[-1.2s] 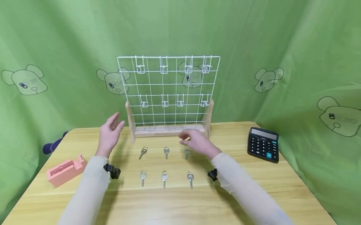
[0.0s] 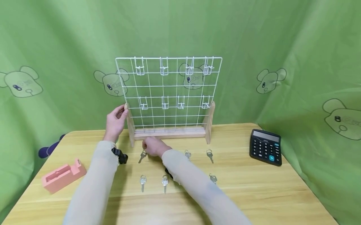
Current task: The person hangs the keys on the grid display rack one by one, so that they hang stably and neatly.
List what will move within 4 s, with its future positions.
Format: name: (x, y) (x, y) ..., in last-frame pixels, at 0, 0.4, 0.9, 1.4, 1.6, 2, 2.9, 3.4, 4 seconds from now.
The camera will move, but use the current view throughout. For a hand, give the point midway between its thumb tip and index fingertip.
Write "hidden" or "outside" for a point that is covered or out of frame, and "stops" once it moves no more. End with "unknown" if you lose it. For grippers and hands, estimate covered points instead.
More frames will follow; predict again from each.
silver key with ring: (143, 156) (143, 157) (142, 155) (142, 148) (142, 142) (143, 135) (143, 103) (139, 83) (136, 78)
right hand: (155, 149) (156, 150) (154, 148) (152, 142) (153, 137) (153, 129) (155, 92) (152, 74) (150, 71)

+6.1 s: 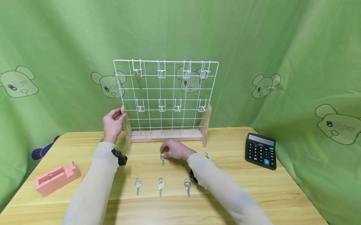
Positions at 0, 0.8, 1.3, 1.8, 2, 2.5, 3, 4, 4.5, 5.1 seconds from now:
silver key with ring: (163, 158) (163, 160) (165, 159) (166, 151) (166, 147) (164, 139) (163, 127) (160, 96) (159, 86) (160, 80)
right hand: (171, 154) (173, 155) (175, 152) (176, 146) (176, 143) (175, 133) (174, 122) (173, 91) (173, 78) (174, 73)

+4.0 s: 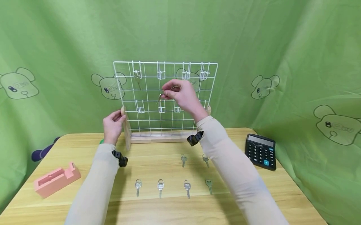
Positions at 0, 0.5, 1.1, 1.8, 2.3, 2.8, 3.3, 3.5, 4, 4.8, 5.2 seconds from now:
silver key with ring: (160, 97) (159, 87) (160, 82) stops
right hand: (172, 92) (173, 79) (173, 74) (177, 84) (184, 104) (189, 127) (192, 144) (192, 149) (191, 155) stops

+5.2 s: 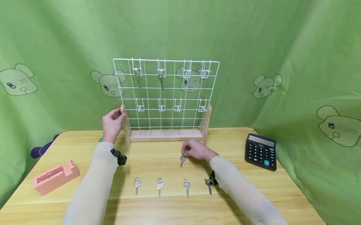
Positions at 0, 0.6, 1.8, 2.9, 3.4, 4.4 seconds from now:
silver key with ring: (183, 159) (184, 157) (185, 138) (186, 105) (186, 97) (186, 82)
right hand: (193, 154) (193, 150) (195, 134) (198, 100) (198, 91) (201, 75)

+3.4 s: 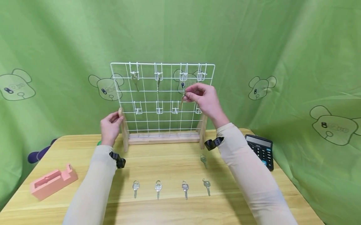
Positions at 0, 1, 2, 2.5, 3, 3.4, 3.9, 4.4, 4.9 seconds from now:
silver key with ring: (183, 99) (183, 85) stops
right hand: (195, 93) (197, 77) (198, 81) (202, 101) (206, 127) (210, 144) (211, 154) stops

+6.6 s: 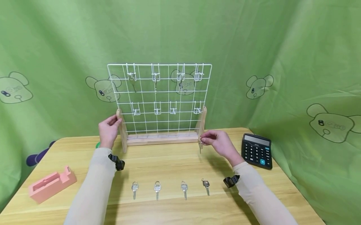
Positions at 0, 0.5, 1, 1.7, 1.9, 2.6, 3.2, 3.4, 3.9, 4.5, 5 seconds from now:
silver key with ring: (200, 144) (198, 137) (197, 127) (200, 113) (200, 110) (201, 96) (205, 83) (205, 81) (203, 81) (199, 83) (199, 83)
right hand: (210, 138) (208, 132) (208, 121) (209, 106) (210, 104) (212, 89) (216, 77) (216, 75) (214, 76) (215, 83) (212, 103)

